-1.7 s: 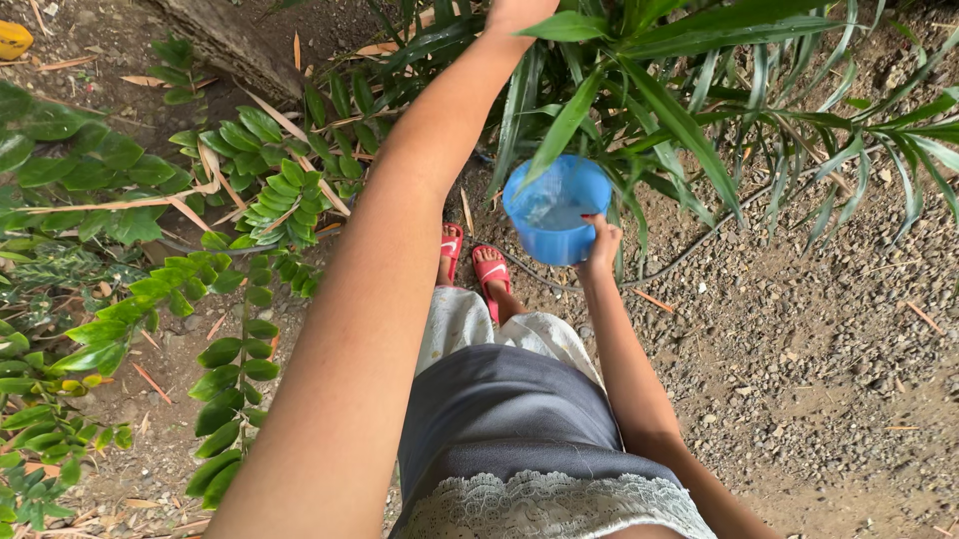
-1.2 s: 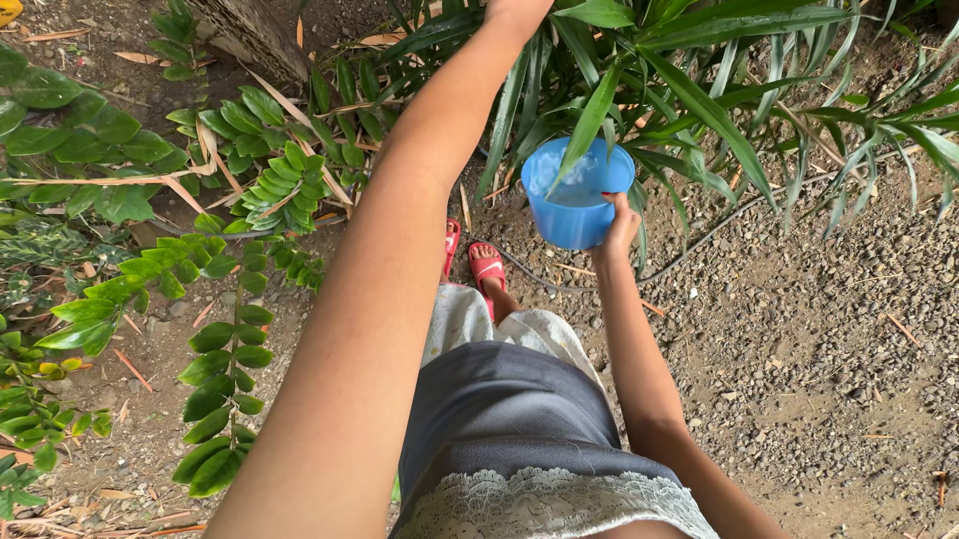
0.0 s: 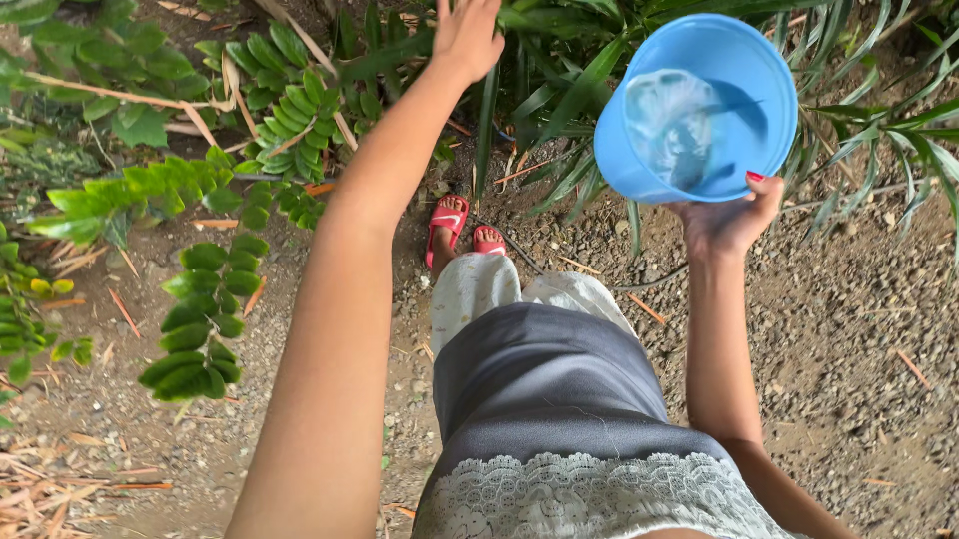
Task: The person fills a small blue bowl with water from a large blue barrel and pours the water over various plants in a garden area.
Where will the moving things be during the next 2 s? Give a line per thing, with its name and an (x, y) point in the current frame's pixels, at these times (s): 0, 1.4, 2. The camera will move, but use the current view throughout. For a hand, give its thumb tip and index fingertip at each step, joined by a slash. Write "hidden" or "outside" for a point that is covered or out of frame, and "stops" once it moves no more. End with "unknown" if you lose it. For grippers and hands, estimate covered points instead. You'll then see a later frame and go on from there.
small blue plastic bowl: (698, 111) (266, 95) (78, 88)
left hand: (496, 37)/(494, 2) (201, 104)/(204, 85) (93, 155)/(42, 129)
right hand: (749, 178)/(731, 135) (276, 88)/(310, 69) (58, 34)/outside

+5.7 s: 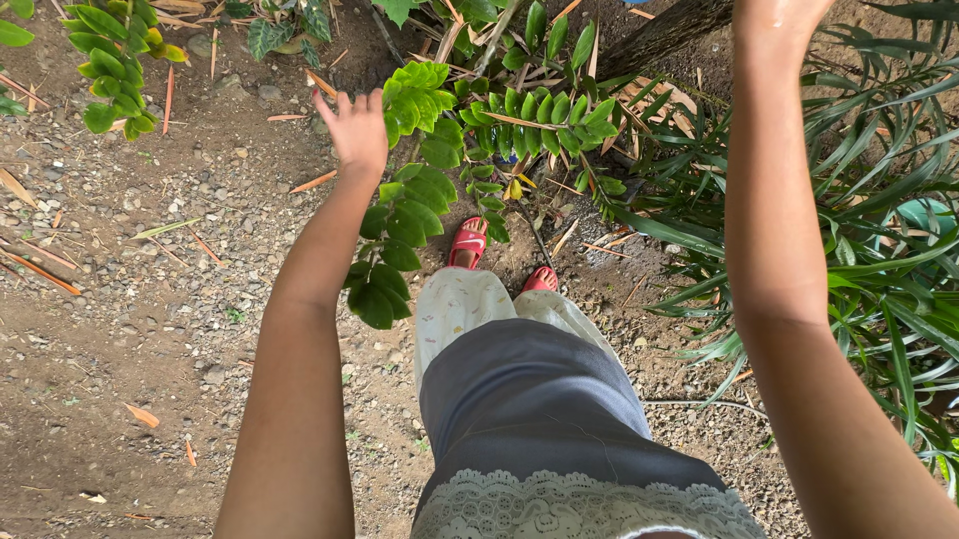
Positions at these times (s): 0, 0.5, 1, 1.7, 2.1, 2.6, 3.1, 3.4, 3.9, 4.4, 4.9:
small blue plastic bowl: hidden hidden (654, 33) (663, 197) (627, 277) (676, 367) (769, 484) outside outside outside outside
left hand: (372, 128)/(372, 90) (481, 12)/(481, 9) (479, 20)/(481, 30) (507, 134)/(515, 129) (599, 217)/(596, 231) (670, 321)/(649, 314) (774, 435)/(760, 415) (829, 533)/(844, 497) outside outside outside

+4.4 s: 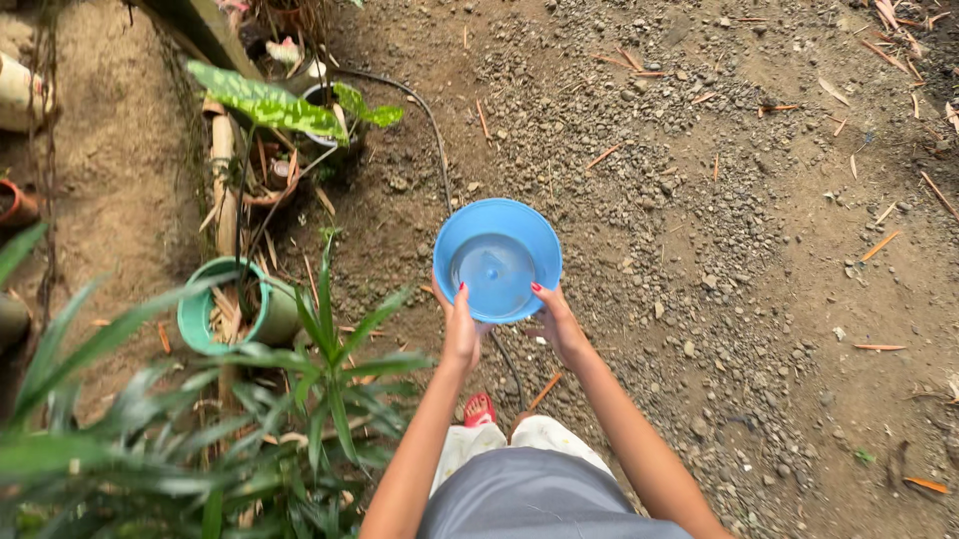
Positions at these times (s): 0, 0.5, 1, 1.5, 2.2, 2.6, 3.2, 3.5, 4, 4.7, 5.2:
small blue plastic bowl: (498, 260) (500, 166) (541, 6) outside outside outside outside outside outside outside outside
left hand: (461, 287)/(437, 267) (470, 185)/(447, 177) (519, 27)/(490, 24) outside outside outside outside outside outside outside outside
right hand: (538, 288)/(545, 269) (540, 211)/(541, 204) (595, 64)/(585, 66) outside outside outside outside outside outside outside outside

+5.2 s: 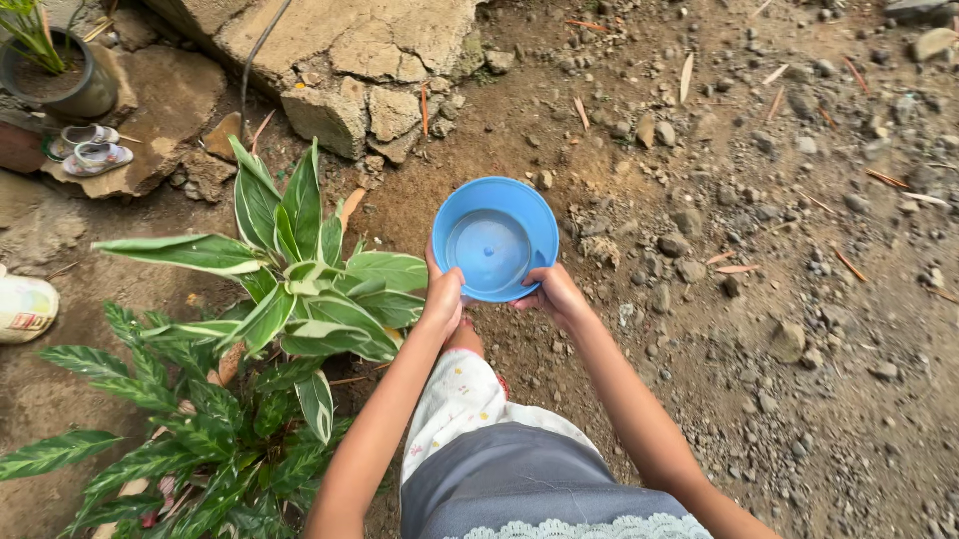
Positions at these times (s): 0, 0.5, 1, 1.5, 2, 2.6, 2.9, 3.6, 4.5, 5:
small blue plastic bowl: (494, 238) (498, 89) outside outside outside outside outside outside outside outside
left hand: (461, 278)/(434, 230) (466, 122)/(445, 84) outside outside outside outside outside outside outside outside
right hand: (527, 278)/(518, 271) (524, 112)/(516, 123) outside/(510, 12) outside outside outside outside outside outside outside

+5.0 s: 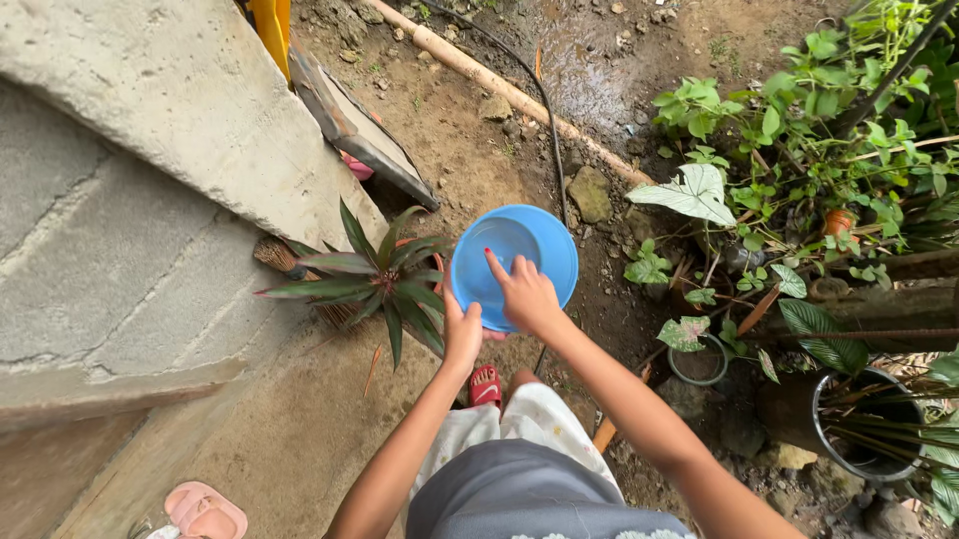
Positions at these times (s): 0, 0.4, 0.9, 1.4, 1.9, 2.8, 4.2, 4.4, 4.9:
small blue plastic bowl: (514, 266) (514, 186) (532, 36) outside outside outside outside outside outside
left hand: (475, 309)/(450, 265) (476, 218)/(457, 179) (505, 73)/(477, 47) outside outside outside outside outside outside
right hand: (511, 290)/(488, 248) (514, 214)/(509, 170) (535, 93)/(539, 79) outside outside outside outside outside outside

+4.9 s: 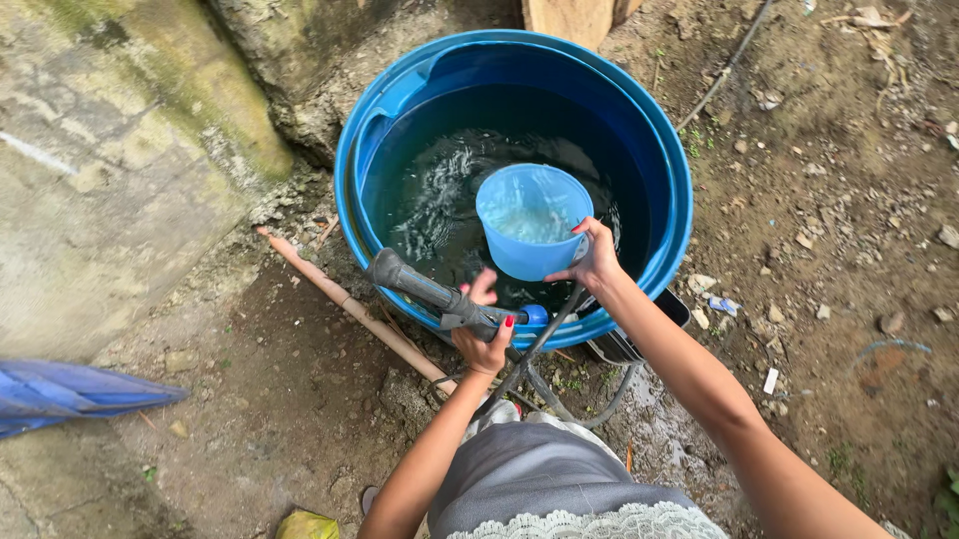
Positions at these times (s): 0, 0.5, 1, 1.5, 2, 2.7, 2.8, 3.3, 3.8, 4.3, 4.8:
small blue plastic bowl: (533, 220) (635, 260) (742, 467) outside outside outside outside outside outside outside outside
left hand: (505, 317)/(475, 285) (572, 317)/(543, 262) (709, 375)/(720, 402) outside outside outside outside outside outside outside outside
right hand: (580, 227)/(570, 217) (705, 308)/(661, 266) outside/(770, 489) outside outside outside outside outside outside outside outside

